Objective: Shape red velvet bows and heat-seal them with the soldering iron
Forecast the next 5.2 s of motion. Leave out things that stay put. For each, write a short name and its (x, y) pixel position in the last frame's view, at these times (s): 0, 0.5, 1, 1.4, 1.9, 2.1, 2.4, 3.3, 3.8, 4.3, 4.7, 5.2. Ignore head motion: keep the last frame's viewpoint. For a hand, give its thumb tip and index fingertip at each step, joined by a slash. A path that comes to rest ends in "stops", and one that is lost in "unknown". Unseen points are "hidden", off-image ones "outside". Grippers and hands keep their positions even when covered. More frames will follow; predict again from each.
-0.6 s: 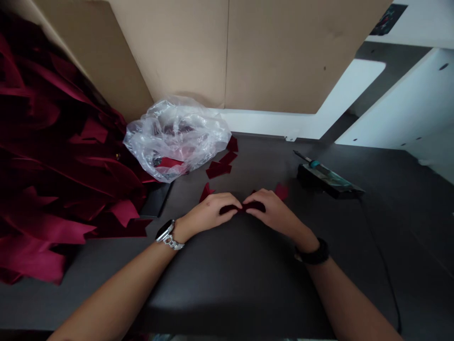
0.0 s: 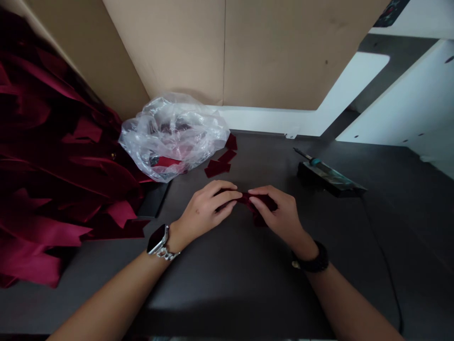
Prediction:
red velvet bow: (245, 198) (247, 202) (246, 208) (246, 205) (238, 207) (237, 209) (247, 208) hidden hidden hidden hidden hidden
left hand: (233, 202)/(241, 196) (232, 206)/(242, 208) (240, 214)/(240, 216) (237, 205)/(237, 208) (231, 211)/(234, 214) (230, 214)/(235, 216) (241, 217)/(245, 205) unknown
right hand: (252, 197)/(248, 195) (256, 201)/(252, 201) (257, 214)/(254, 212) (255, 205)/(252, 205) (243, 209)/(243, 215) (241, 214)/(241, 222) (250, 202)/(251, 200) (233, 211)/(234, 214) (234, 211)/(235, 215) (232, 211)/(232, 216) (233, 211)/(232, 217) (229, 220)/(232, 218)

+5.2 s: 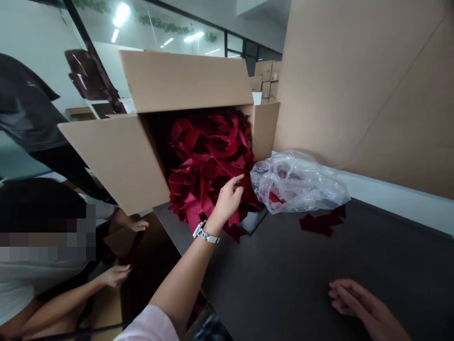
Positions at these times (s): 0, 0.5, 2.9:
left hand: (240, 189)/(246, 178) (224, 210)/(230, 199) (321, 244)/(313, 250)
right hand: (336, 287)/(332, 289) (334, 287)/(330, 289) (375, 288)/(348, 266)

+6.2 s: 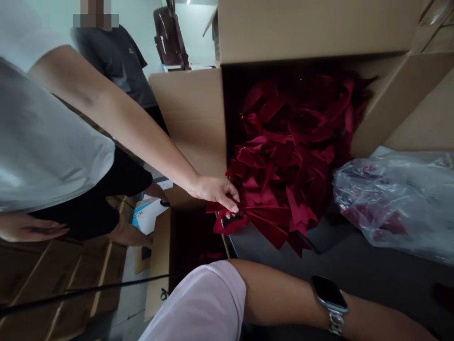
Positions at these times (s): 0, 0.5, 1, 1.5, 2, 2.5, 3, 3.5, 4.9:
red velvet bow: (243, 209) (243, 209) (243, 209) (270, 223) outside outside outside stops

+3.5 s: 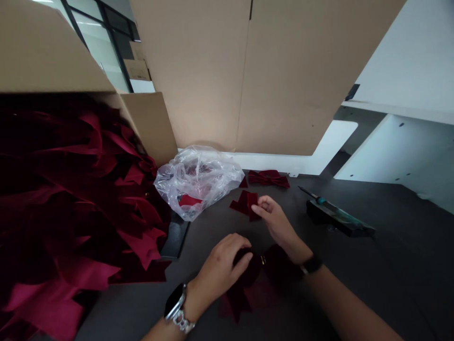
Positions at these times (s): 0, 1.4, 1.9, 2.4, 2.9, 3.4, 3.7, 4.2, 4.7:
red velvet bow with gold tie: (262, 260) (263, 266) (263, 266) (263, 266) (265, 258) (264, 263) (264, 263) (264, 263) (259, 249)
short red velvet strip: (253, 205) (258, 252) (257, 251) (256, 247) (259, 251) (261, 247) (260, 248) (263, 248) (272, 240)
left hand: (250, 255)/(252, 251) (257, 263)/(249, 262) (256, 252)/(252, 256) (253, 246)/(247, 249) (254, 261)/(254, 253) (258, 254)/(254, 260) (254, 253)/(250, 260) (256, 255)/(255, 261) (245, 265)/(253, 264)
right hand: (249, 209)/(255, 208) (262, 243)/(255, 243) (258, 244)/(257, 244) (261, 242)/(260, 242) (263, 243)/(269, 248) (257, 244)/(261, 256) (271, 232)/(271, 248) (256, 246)/(262, 258) (263, 247)/(271, 255)

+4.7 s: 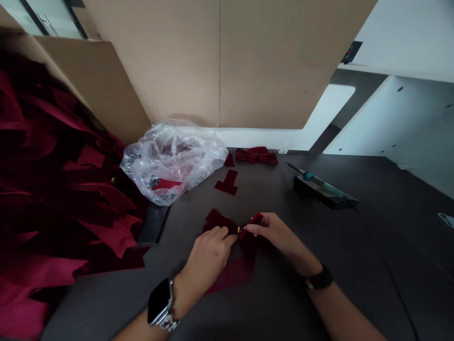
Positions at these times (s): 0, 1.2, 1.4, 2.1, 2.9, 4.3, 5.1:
short red velvet strip: (254, 220) (245, 229) (247, 228) (236, 223) (237, 223) (238, 227) (236, 227)
left hand: (228, 244)/(236, 243) (239, 233)/(235, 232) (240, 233)/(235, 234) (232, 225)/(225, 232) (232, 225)/(227, 230) (235, 231)/(228, 230) (240, 233)/(234, 230)
right hand: (245, 228)/(253, 234) (241, 228)/(248, 239) (242, 227)/(249, 238) (242, 222)/(245, 229) (244, 224)/(248, 232) (246, 229)/(249, 233) (241, 228)/(245, 232)

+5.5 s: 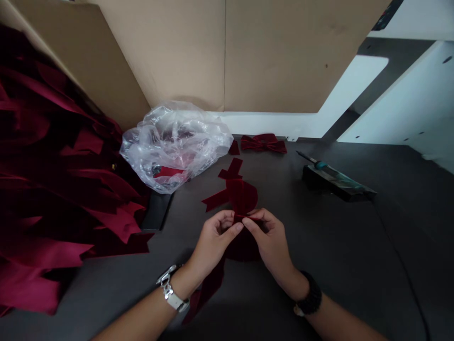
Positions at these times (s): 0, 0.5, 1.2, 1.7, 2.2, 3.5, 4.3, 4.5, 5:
red velvet bow with gold tie: (240, 219) (241, 219) (240, 221) (240, 221) (241, 221) (238, 247) (247, 223) (247, 223) (242, 220)
short red velvet strip: (240, 218) (240, 216) (240, 219) (240, 219) (241, 220) (238, 246) (247, 222) (247, 221) (242, 220)
left hand: (245, 224)/(243, 219) (242, 219)/(242, 213) (235, 222)/(237, 211) (239, 221)/(242, 210) (239, 225)/(243, 215) (227, 208)/(247, 233) (248, 225)/(246, 222) (248, 225)/(246, 222) (242, 219)/(237, 218)
right hand: (243, 219)/(248, 224) (244, 217)/(247, 222) (245, 222)/(250, 225) (247, 221)/(253, 223) (244, 224)/(242, 216) (240, 262)/(241, 263) (248, 223)/(254, 222) (247, 221)/(251, 224) (310, 204)/(321, 205)

